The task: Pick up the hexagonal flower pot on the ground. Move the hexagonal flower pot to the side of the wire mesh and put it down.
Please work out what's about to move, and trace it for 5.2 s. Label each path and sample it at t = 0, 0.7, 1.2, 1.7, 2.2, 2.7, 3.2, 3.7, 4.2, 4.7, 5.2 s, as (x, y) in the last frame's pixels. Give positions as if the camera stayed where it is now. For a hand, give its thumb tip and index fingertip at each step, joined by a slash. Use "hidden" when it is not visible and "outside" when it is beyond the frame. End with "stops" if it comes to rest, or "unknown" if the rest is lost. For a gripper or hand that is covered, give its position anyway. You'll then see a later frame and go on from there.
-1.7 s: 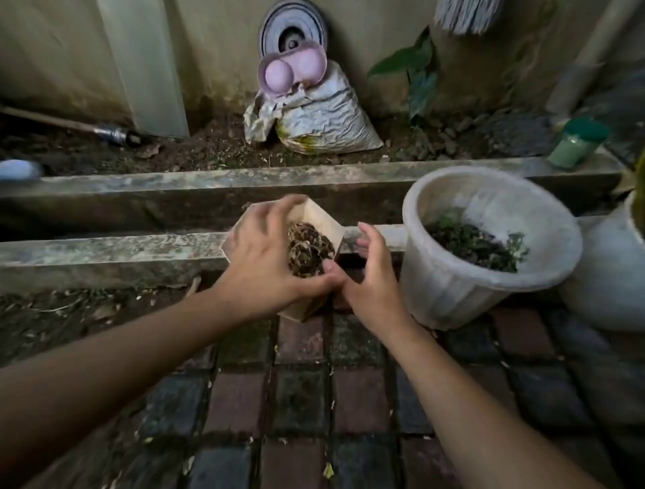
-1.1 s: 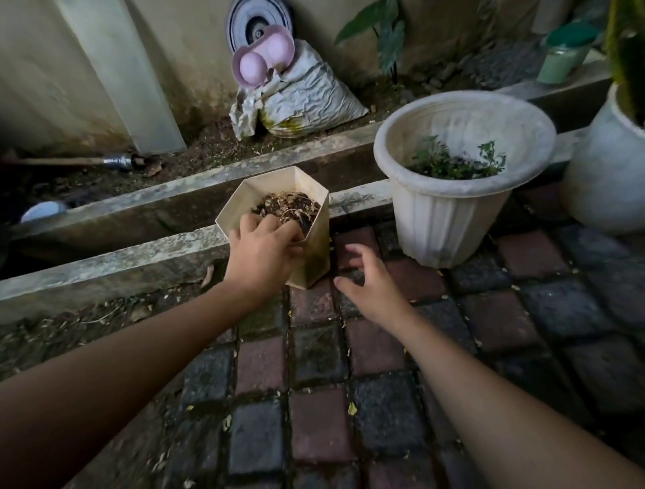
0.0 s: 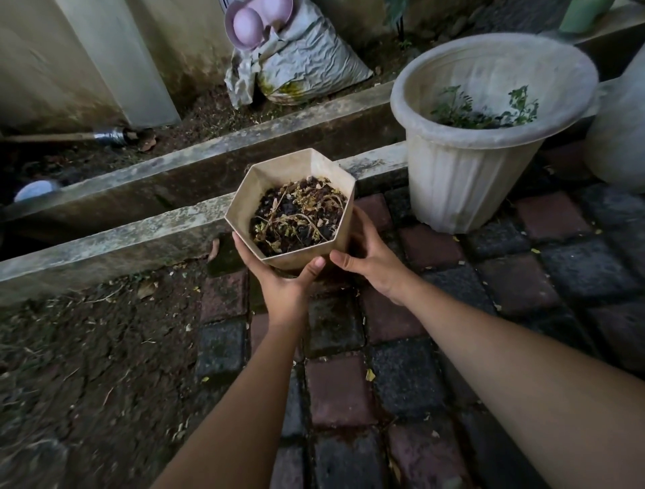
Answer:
hexagonal cream flower pot: (294, 214) (293, 216) (282, 180) outside hidden hidden hidden hidden hidden hidden hidden
left hand: (328, 254)/(241, 227) (320, 279)/(293, 248) (318, 237)/(265, 211) outside unknown
right hand: (326, 259)/(346, 210) (320, 259)/(347, 212) (319, 210)/(339, 163) outside unknown

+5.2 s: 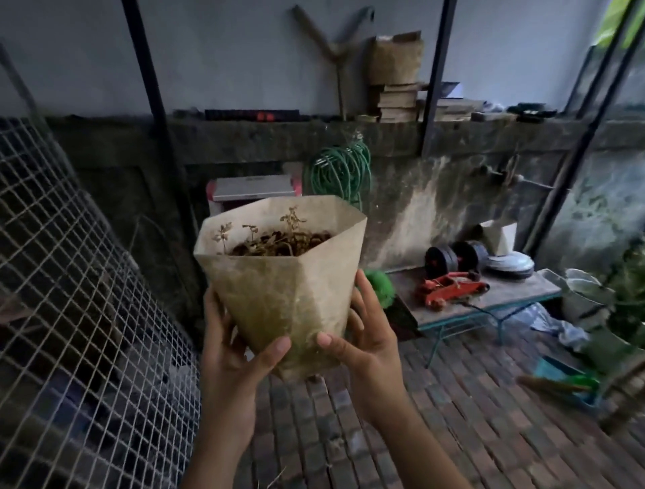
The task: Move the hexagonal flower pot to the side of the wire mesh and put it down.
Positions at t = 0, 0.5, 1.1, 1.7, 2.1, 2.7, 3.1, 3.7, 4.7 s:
hexagonal cream flower pot: (285, 282) (265, 214) (267, 217) (221, 308) (234, 378) (231, 408) (229, 414) (237, 414) (230, 410)
left hand: (288, 346)/(217, 277) (271, 242)/(219, 214) (284, 234)/(236, 232) (252, 317)/(204, 325) (254, 383)/(222, 397) (249, 412)/(220, 429) (249, 421)/(221, 436) (244, 427)/(224, 435) (235, 417)/(228, 426)
right hand: (312, 336)/(352, 269) (284, 238)/(304, 201) (291, 230)/(281, 200) (244, 313)/(228, 291) (251, 382)/(237, 363) (248, 409)/(235, 392) (245, 414)/(238, 400) (245, 407)/(234, 398) (238, 405)/(230, 390)

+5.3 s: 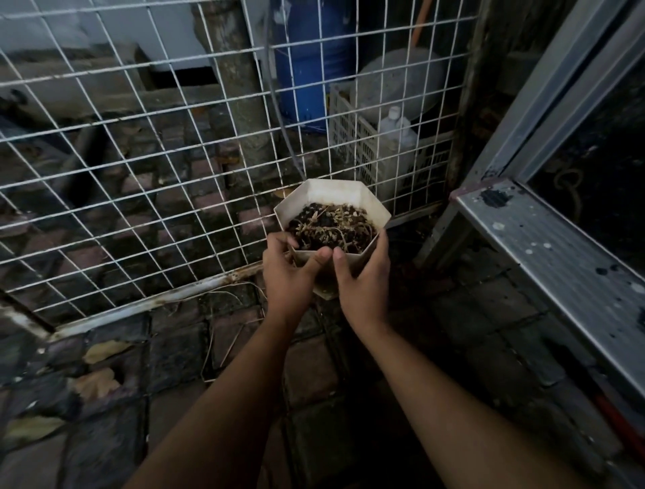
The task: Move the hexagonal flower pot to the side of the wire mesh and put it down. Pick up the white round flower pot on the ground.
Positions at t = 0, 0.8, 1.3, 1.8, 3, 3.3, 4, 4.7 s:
left hand: (331, 246)/(300, 243) (345, 260)/(333, 255) (340, 259)/(330, 250) (287, 223)/(292, 189) unknown
right hand: (334, 254)/(379, 232) (370, 248)/(389, 213) (373, 237)/(392, 211) (359, 218)/(365, 183) unknown

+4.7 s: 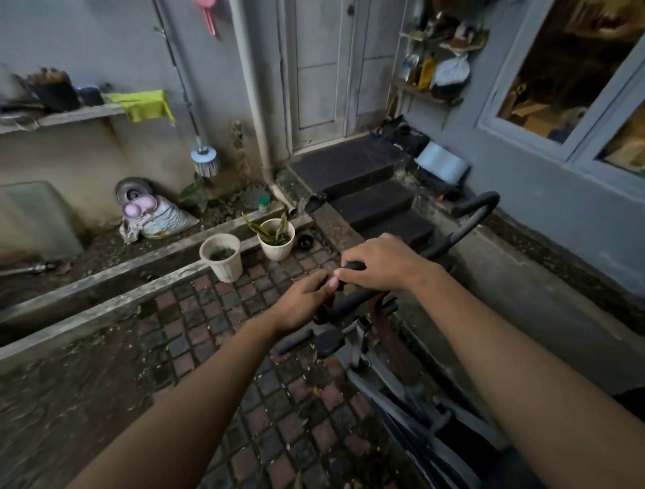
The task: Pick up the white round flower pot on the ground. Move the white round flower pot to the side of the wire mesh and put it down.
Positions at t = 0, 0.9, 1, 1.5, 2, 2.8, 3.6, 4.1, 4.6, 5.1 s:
white round ribbed flower pot: (223, 257) (223, 257) (223, 257) (223, 257) (223, 257) (225, 256) (228, 256) (224, 240) (209, 227) (178, 180)
left hand: (334, 279)/(335, 294) (269, 172)/(272, 144) (248, 158)/(250, 136) (184, 188)/(183, 177) (216, 258)/(211, 252) (224, 263)/(217, 259) (224, 262)/(216, 259) (220, 248)/(209, 239) (208, 245)/(182, 228) (172, 206)/(145, 186)
right hand: (334, 269)/(354, 275) (281, 160)/(281, 155) (270, 149)/(273, 137) (209, 177)/(220, 170) (228, 253)/(237, 247) (234, 250)/(238, 241) (238, 263)/(244, 258) (230, 255)/(241, 245) (219, 244)/(226, 233) (185, 200)/(188, 191)

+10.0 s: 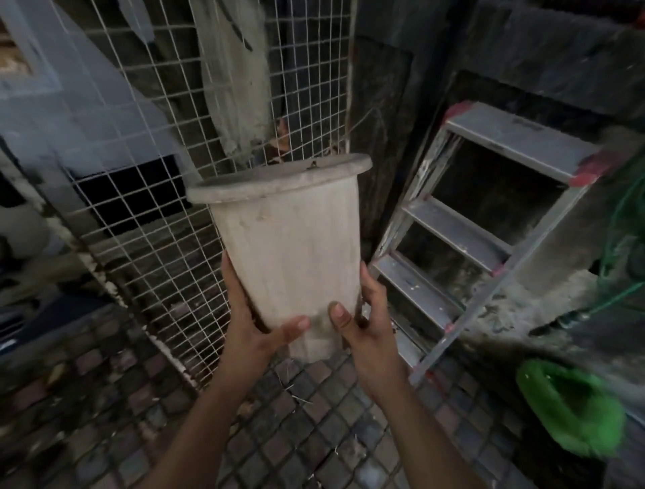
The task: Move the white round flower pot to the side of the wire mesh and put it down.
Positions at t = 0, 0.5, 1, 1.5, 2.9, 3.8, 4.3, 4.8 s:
white round ribbed flower pot: (292, 254) (297, 298) (283, 356) (283, 347) (282, 359) (283, 355) stops
left hand: (313, 322)/(234, 243) (323, 328)/(272, 301) (296, 379)/(261, 359) (294, 368)/(264, 348) (260, 365)/(250, 348) (275, 356)/(270, 352) (278, 362)/(274, 363) (282, 362)/(278, 360)
right hand: (326, 306)/(355, 261) (322, 322)/(328, 297) (300, 376)/(306, 357) (294, 367)/(302, 341) (303, 352)/(304, 340) (296, 346)/(293, 340) (291, 359)/(293, 356) (294, 355)/(293, 354)

